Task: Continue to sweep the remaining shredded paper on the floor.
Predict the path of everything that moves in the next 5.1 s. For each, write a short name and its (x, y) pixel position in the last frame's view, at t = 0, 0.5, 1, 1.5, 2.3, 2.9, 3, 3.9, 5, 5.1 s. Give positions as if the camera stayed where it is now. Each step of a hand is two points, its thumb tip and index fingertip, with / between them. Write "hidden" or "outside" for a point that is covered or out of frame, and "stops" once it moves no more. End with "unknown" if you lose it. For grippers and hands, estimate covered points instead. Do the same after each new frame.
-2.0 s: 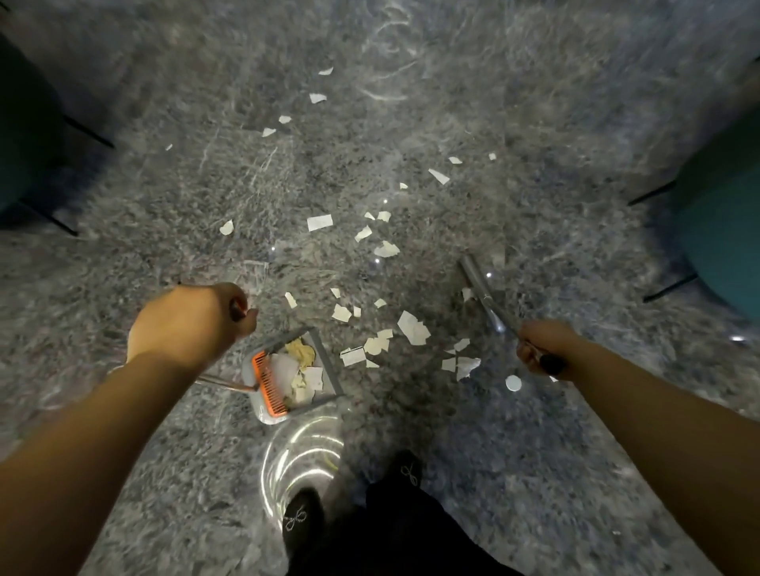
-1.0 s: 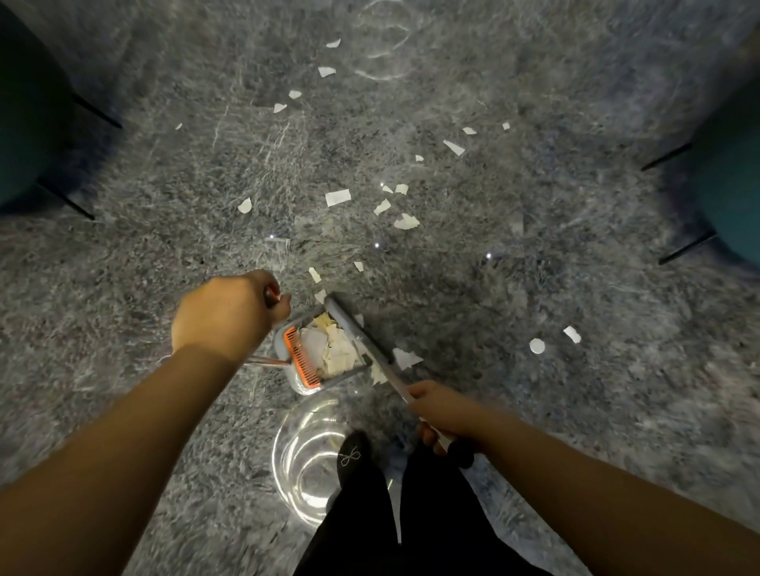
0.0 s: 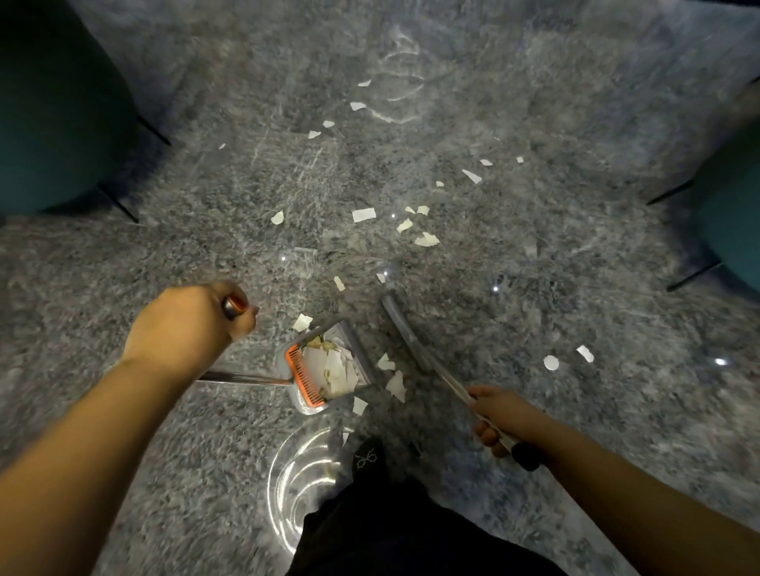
gray long-handled dustpan with orange comb: (328, 367) (290, 476) (251, 559) outside outside outside outside outside outside outside
gray broom with metal handle: (431, 359) (421, 398) (397, 425) (356, 485) (302, 511) (266, 523) (261, 527) (277, 511) (255, 515) (256, 516)
left hand: (258, 312)/(245, 312) (192, 442)/(174, 448) (200, 504)/(187, 504) (198, 525)/(180, 524) (137, 549)/(125, 547) (109, 551)/(97, 550) stops
right hand: (474, 403)/(460, 395) (473, 433)/(462, 429) (444, 462)/(439, 475) (407, 527)/(401, 525) (359, 544)/(351, 531) (327, 544)/(326, 529) (325, 550)/(325, 531) (332, 542)/(330, 527) (324, 557)/(318, 536) (330, 556)/(320, 538)

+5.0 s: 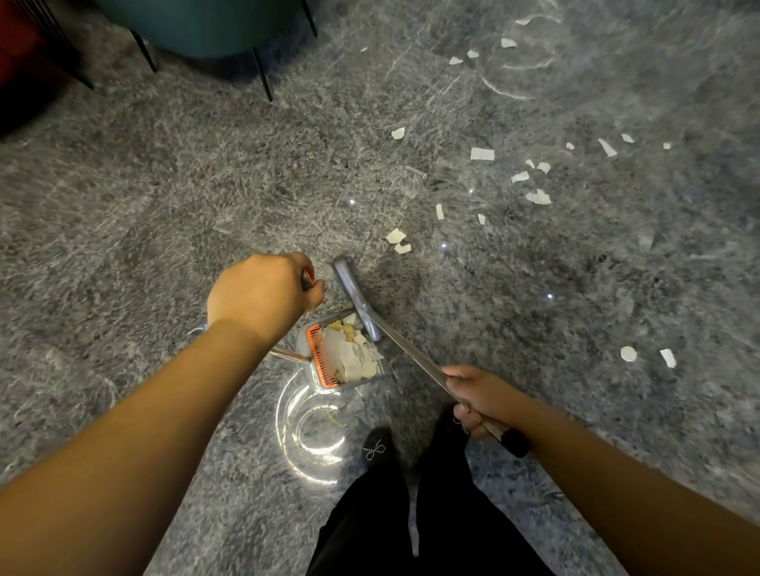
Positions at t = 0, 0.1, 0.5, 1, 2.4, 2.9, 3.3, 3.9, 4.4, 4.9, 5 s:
gray long-handled dustpan with orange comb: (342, 352) (342, 352) (340, 351) (342, 349) (342, 349) (341, 349) (343, 335) (385, 189) (400, 129) (383, 115) (381, 115)
gray broom with metal handle: (389, 330) (392, 330) (414, 323) (396, 313) (426, 305) (380, 326) (399, 299) (482, 180) (528, 133) (474, 137) (460, 143)
left hand: (319, 278)/(303, 277) (319, 277)/(303, 277) (317, 278)/(301, 276) (317, 277)/(302, 275) (312, 275)/(296, 273) (313, 271)/(299, 271) (294, 264)/(279, 265) (344, 122)/(329, 124) (356, 60)/(345, 60) (348, 58)/(337, 59) (348, 57)/(337, 58)
right hand: (448, 378)/(437, 368) (455, 378)/(441, 368) (462, 372)/(456, 362) (457, 364)/(445, 354) (476, 352)/(466, 343) (441, 366)/(430, 358) (470, 352)/(456, 340) (534, 219)/(518, 217) (560, 158)/(551, 158) (510, 160)/(505, 167) (497, 168)/(492, 176)

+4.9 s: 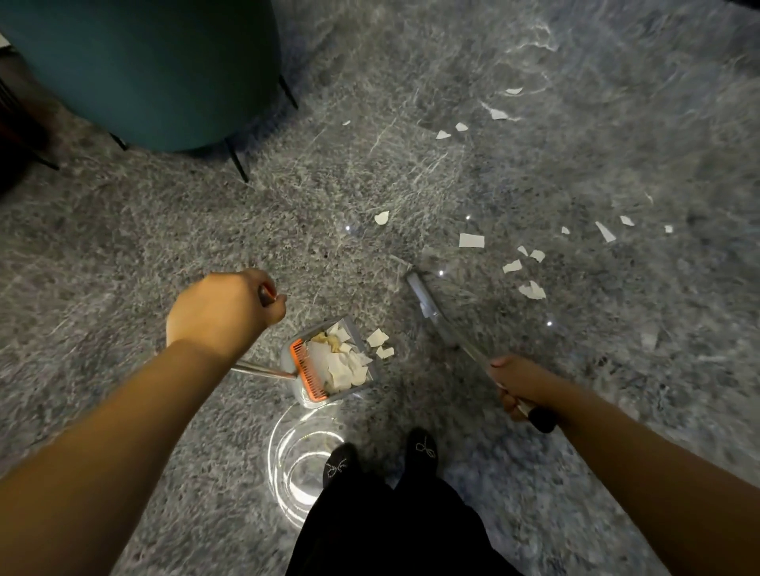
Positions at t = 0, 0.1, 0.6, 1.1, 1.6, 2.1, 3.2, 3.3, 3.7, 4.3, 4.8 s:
gray long-handled dustpan with orange comb: (328, 362) (324, 364) (300, 384) (325, 359) (427, 258) (500, 181) (401, 135) (382, 132) (337, 141) (317, 149) (283, 145)
gray broom with metal handle: (449, 328) (432, 339) (351, 389) (398, 356) (523, 263) (628, 228) (471, 160) (453, 159) (399, 168) (359, 166) (365, 148)
rectangular white paper scrap: (471, 240) (471, 240) (471, 240) (471, 240) (471, 240) (471, 240) (423, 229) (408, 228) (365, 242) hidden hidden
left hand: (283, 297)/(269, 296) (282, 297)/(269, 295) (277, 303)/(262, 302) (279, 286)/(265, 283) (391, 182)/(377, 181) (492, 101)/(476, 101) (349, 72)/(341, 69) (330, 70)/(324, 66) (300, 69)/(288, 70) (277, 75)/(267, 79) (233, 73)/(224, 79)
right hand: (491, 367)/(485, 373) (475, 380)/(468, 389) (406, 445)/(396, 448) (446, 430)/(437, 415) (554, 326)/(544, 319) (648, 276)/(640, 271) (495, 190)/(483, 197) (477, 187)/(468, 194) (427, 187)/(421, 199) (404, 183)/(393, 189) (396, 165)/(392, 174)

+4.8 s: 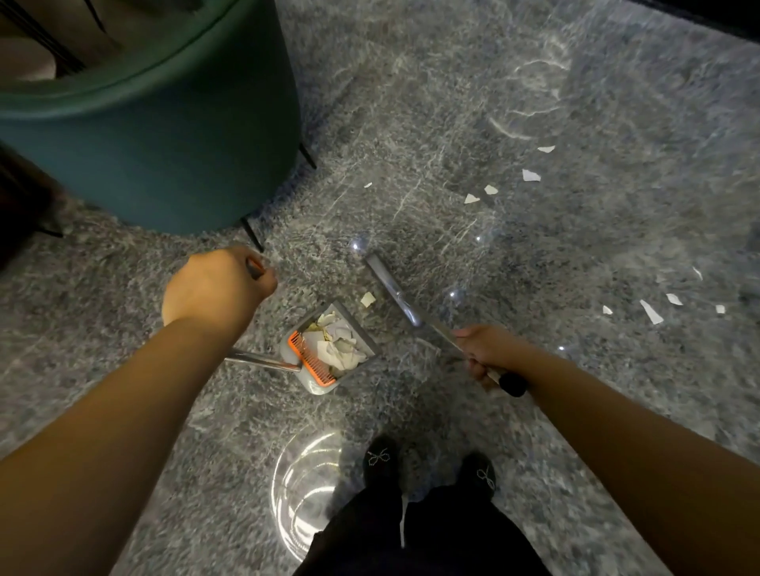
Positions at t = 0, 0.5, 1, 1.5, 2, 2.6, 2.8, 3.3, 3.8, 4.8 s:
gray long-handled dustpan with orange comb: (328, 347) (313, 340) (349, 338) (541, 397) outside outside outside outside outside outside
gray broom with metal handle: (418, 314) (377, 326) (422, 352) (600, 415) outside outside outside outside outside outside
left hand: (269, 266)/(256, 270) (280, 255)/(268, 260) (310, 272)/(299, 271) (530, 300)/(515, 288) outside outside outside outside outside outside
right hand: (456, 338)/(452, 350) (424, 340)/(420, 336) (483, 386)/(464, 384) (642, 485)/(632, 476) outside outside outside outside outside outside

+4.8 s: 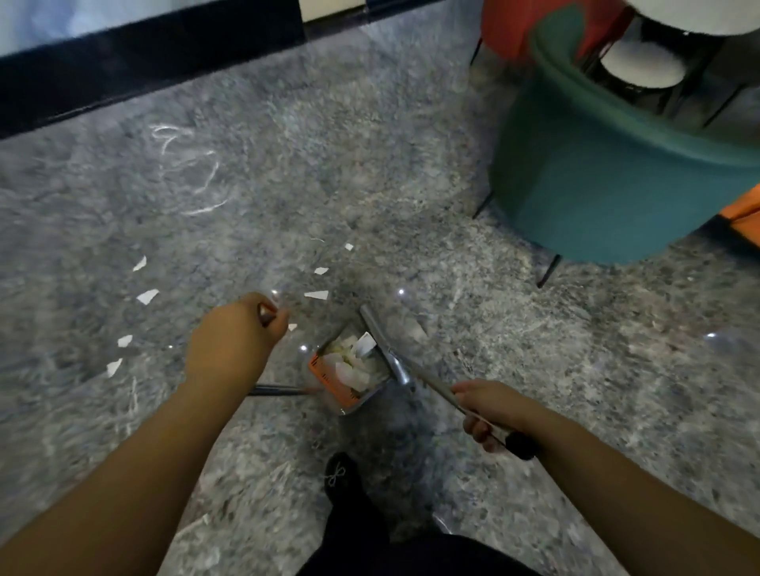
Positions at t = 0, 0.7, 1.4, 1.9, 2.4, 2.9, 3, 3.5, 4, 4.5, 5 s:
gray long-handled dustpan with orange comb: (348, 367) (226, 281) (193, 235) (123, 255) (69, 296) (91, 296) (89, 296) (17, 309) outside outside outside
gray broom with metal handle: (411, 367) (332, 241) (309, 188) (225, 229) (167, 247) (198, 255) (195, 262) (118, 271) (47, 237) (37, 200) (40, 205)
left hand: (286, 309)/(272, 319) (149, 247)/(140, 255) (99, 236)/(90, 245) (20, 270)/(8, 279) outside (2, 310)/outside outside outside outside outside outside
right hand: (458, 395)/(445, 395) (370, 255)/(358, 258) (337, 194)/(331, 195) (251, 252)/(251, 258) (210, 263)/(206, 266) (227, 277)/(219, 281) (220, 288)/(215, 293) (154, 294)/(142, 294) (104, 241)/(103, 245) (86, 202)/(88, 204) (77, 200)/(76, 206)

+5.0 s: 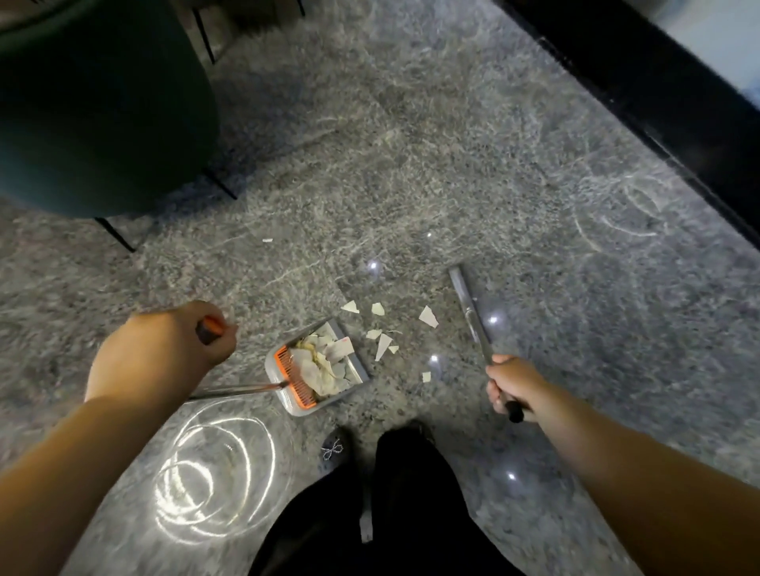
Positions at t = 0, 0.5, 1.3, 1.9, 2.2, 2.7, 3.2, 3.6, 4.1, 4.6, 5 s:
gray long-handled dustpan with orange comb: (316, 368) (308, 372) (317, 390) (282, 417) (269, 427) (246, 430) (230, 446) (227, 452) (184, 398) (160, 279) (153, 218)
gray broom with metal handle: (475, 323) (414, 328) (409, 301) (383, 371) (406, 374) (394, 402) (305, 437) (314, 418) (297, 342) (270, 227) (247, 164)
left hand: (235, 330)/(221, 333) (215, 358)/(199, 363) (228, 364)/(215, 369) (220, 367)/(208, 370) (205, 365)/(189, 367) (195, 356)/(181, 359) (200, 354)/(184, 358) (166, 370)/(152, 370) (57, 351)/(45, 355) (40, 247)/(33, 255) (72, 172)/(63, 186)
right hand: (491, 370)/(482, 365) (463, 383)/(453, 366) (458, 349)/(458, 342) (450, 445)/(444, 425) (456, 463)/(457, 439) (426, 477)/(431, 456) (358, 492)/(356, 464) (377, 483)/(375, 455) (354, 399)/(357, 373) (324, 257)/(324, 246) (300, 174)/(300, 172)

